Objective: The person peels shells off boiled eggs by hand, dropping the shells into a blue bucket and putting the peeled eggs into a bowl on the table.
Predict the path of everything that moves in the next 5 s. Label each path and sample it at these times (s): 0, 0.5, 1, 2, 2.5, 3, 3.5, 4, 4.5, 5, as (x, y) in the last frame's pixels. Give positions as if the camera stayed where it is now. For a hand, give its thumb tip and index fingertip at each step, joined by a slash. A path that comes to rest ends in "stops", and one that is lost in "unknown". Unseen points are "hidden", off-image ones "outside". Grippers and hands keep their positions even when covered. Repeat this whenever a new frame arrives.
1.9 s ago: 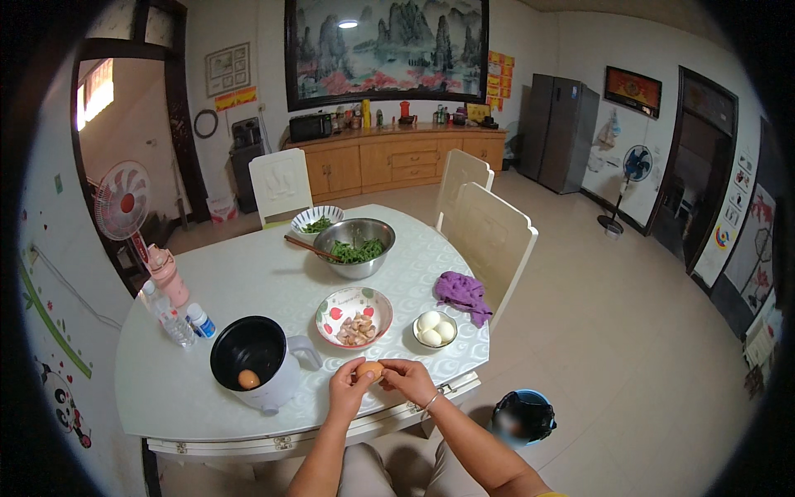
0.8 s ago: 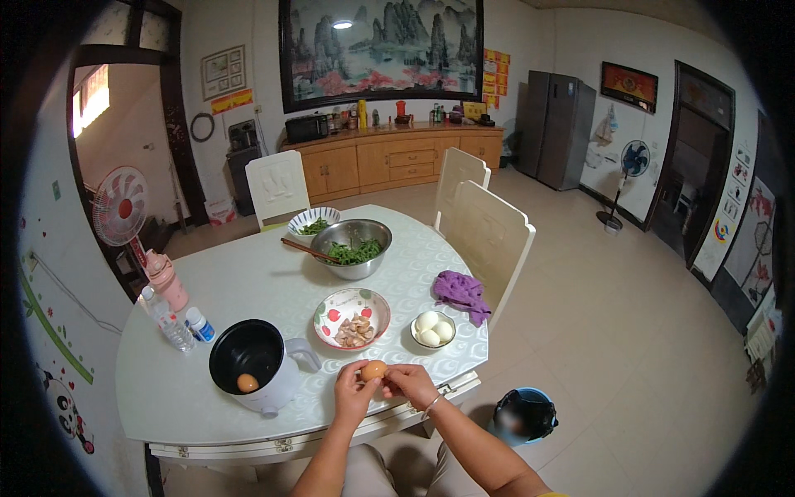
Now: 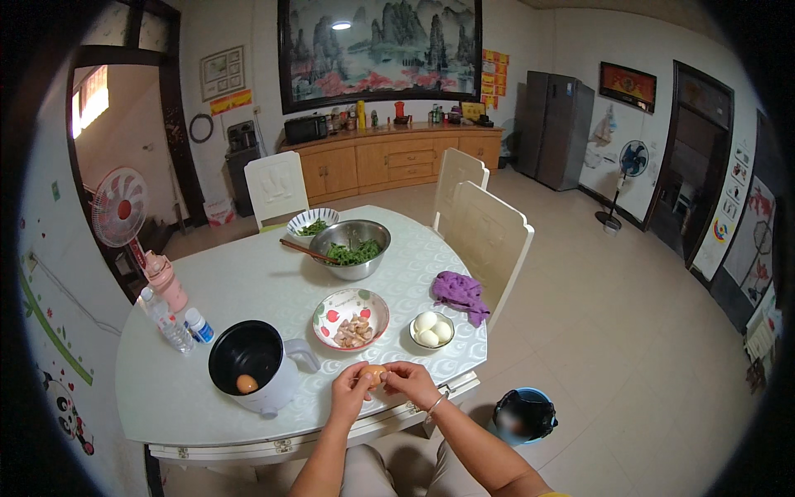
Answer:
boiled egg: (375, 374) (374, 375) (373, 373) (371, 375) (374, 375) (371, 376) (371, 373) (373, 376) (367, 377) (457, 373)
left hand: (370, 374)/(367, 363) (375, 376)/(367, 364) (369, 374)/(366, 365) (361, 369)/(368, 364) (364, 372)/(365, 364) (360, 372)/(363, 366) (366, 374)/(368, 366) (373, 379)/(368, 366) (355, 374)/(363, 366) (444, 365)/(456, 369)
right hand: (385, 374)/(381, 370) (384, 376)/(379, 374) (389, 373)/(382, 368) (391, 370)/(384, 368) (385, 374)/(380, 369) (385, 376)/(381, 373) (381, 376)/(377, 369) (384, 376)/(379, 372) (386, 375)/(379, 372) (480, 378)/(473, 373)

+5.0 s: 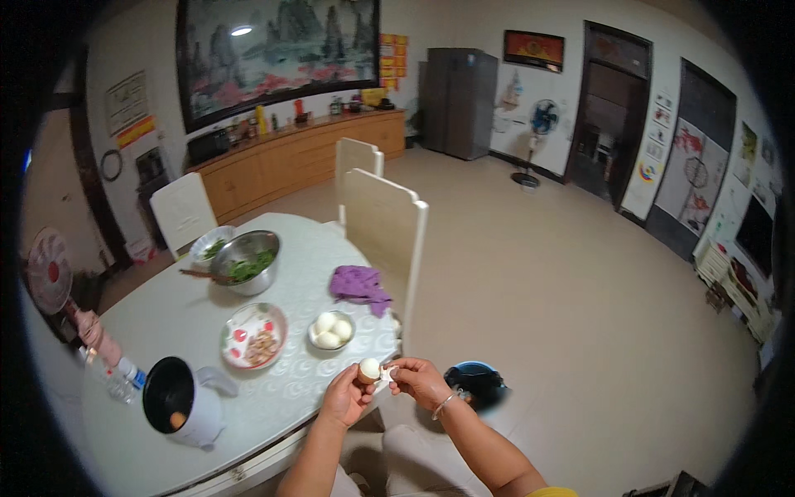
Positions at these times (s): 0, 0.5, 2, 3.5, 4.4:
boiled egg: (369, 370) (450, 363) (471, 365) (458, 372) (461, 375)
left hand: (353, 365)/(368, 367) (438, 356)/(450, 360) (469, 369)/(468, 363) (447, 361)/(463, 368) (450, 363)/(463, 369)
right hand: (393, 371)/(386, 367) (502, 357)/(499, 347) (483, 368)/(479, 363) (496, 360)/(499, 359) (497, 375)/(502, 361)

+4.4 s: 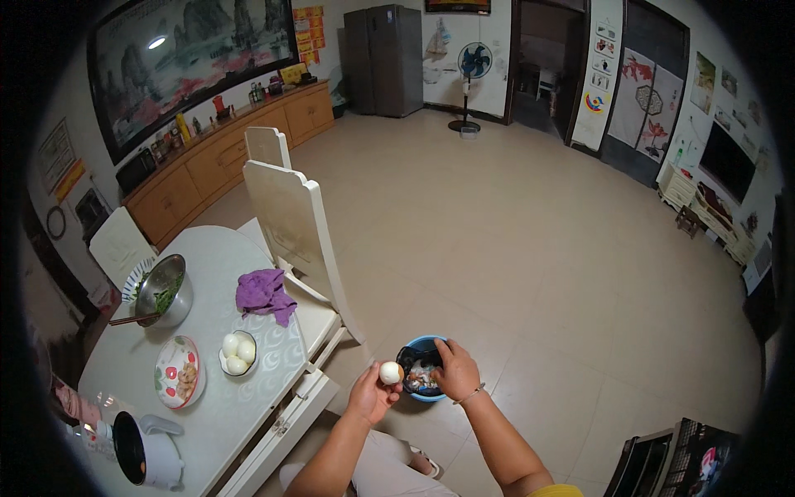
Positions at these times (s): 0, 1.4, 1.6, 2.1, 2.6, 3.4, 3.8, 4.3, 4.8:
left hand: (375, 362)/(392, 365) (391, 374)/(396, 366) (398, 376)/(399, 366) (394, 375)/(393, 365) (391, 377)/(398, 370) (400, 378)/(396, 362) (392, 377)/(395, 365) (399, 383)/(401, 362) (401, 375)/(395, 362)
right hand: (434, 365)/(438, 348) (403, 381)/(401, 366) (407, 380)/(402, 366) (415, 373)/(410, 367) (405, 382)/(404, 371) (420, 373)/(411, 371) (420, 371)/(411, 369) (409, 378)/(404, 372) (410, 378)/(408, 368)

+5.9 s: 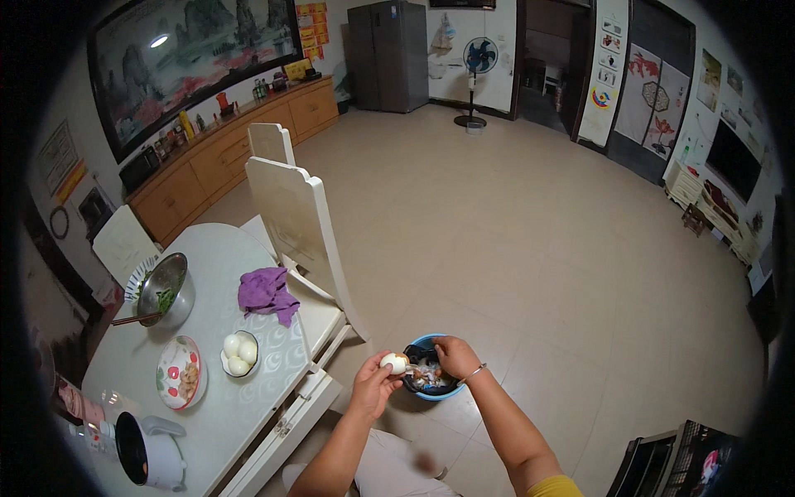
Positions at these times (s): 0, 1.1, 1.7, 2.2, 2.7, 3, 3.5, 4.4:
boiled egg: (394, 364) (400, 368) (399, 362) (385, 358) (392, 368) (361, 375) (237, 375) (239, 347)
left hand: (389, 366)/(389, 352) (404, 371)/(401, 355) (390, 363)/(396, 349) (371, 356)/(389, 354) (377, 365)/(388, 355) (346, 375)/(354, 361) (238, 378)/(229, 366) (231, 352)/(226, 341)
right hand: (438, 346)/(436, 341) (415, 367)/(409, 359) (426, 356)/(419, 350) (439, 352)/(439, 348) (441, 352)/(438, 352) (401, 357)/(395, 357) (332, 365)/(327, 365) (339, 367)/(336, 368)

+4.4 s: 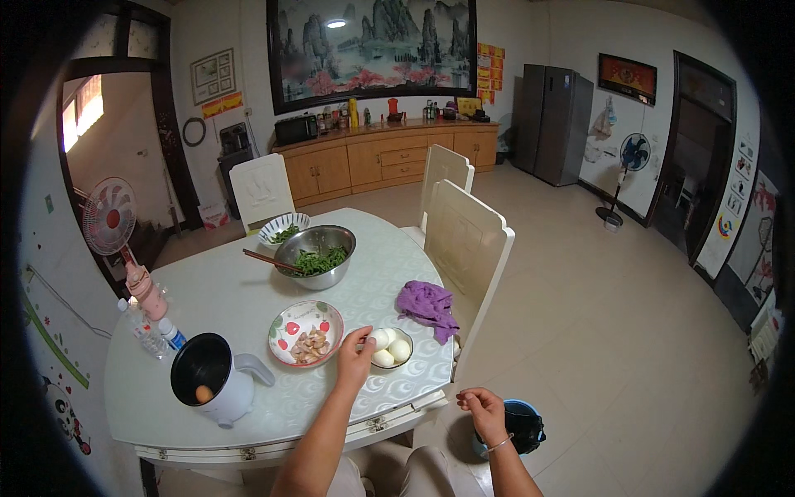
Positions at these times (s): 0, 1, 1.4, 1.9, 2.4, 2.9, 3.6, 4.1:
boiled egg: (379, 339) (372, 338) (374, 339) (377, 340) (374, 341) (345, 292) (320, 277) hidden
left hand: (370, 340)/(369, 328) (377, 344)/(362, 326) (382, 345)/(364, 325) (372, 346)/(362, 329) (381, 346)/(366, 324) (351, 297)/(339, 279) (317, 265)/(314, 265) (234, 278)/(235, 272)
right hand: (468, 394)/(462, 395) (474, 397)/(468, 398) (471, 393)/(465, 395) (438, 348)/(434, 348) (428, 353)/(427, 352) (429, 355)/(428, 356) (426, 361)/(427, 359) (428, 355)/(428, 355)

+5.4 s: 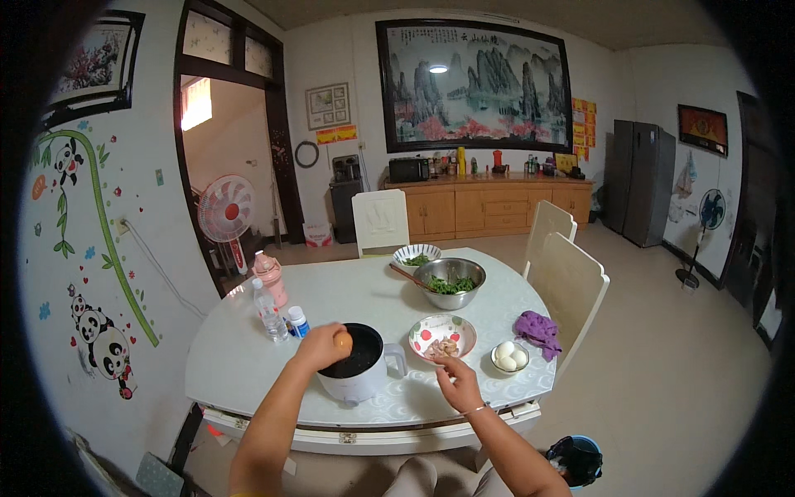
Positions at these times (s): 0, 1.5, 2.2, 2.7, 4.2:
boiled egg: (342, 342) (432, 389) (438, 382) (438, 390) (437, 395)
left hand: (344, 349)/(340, 333) (427, 397)/(431, 386) (443, 392)/(434, 375) (443, 402)/(440, 383) (440, 403)/(433, 389)
right hand: (439, 369)/(437, 359) (461, 385)/(462, 382) stops

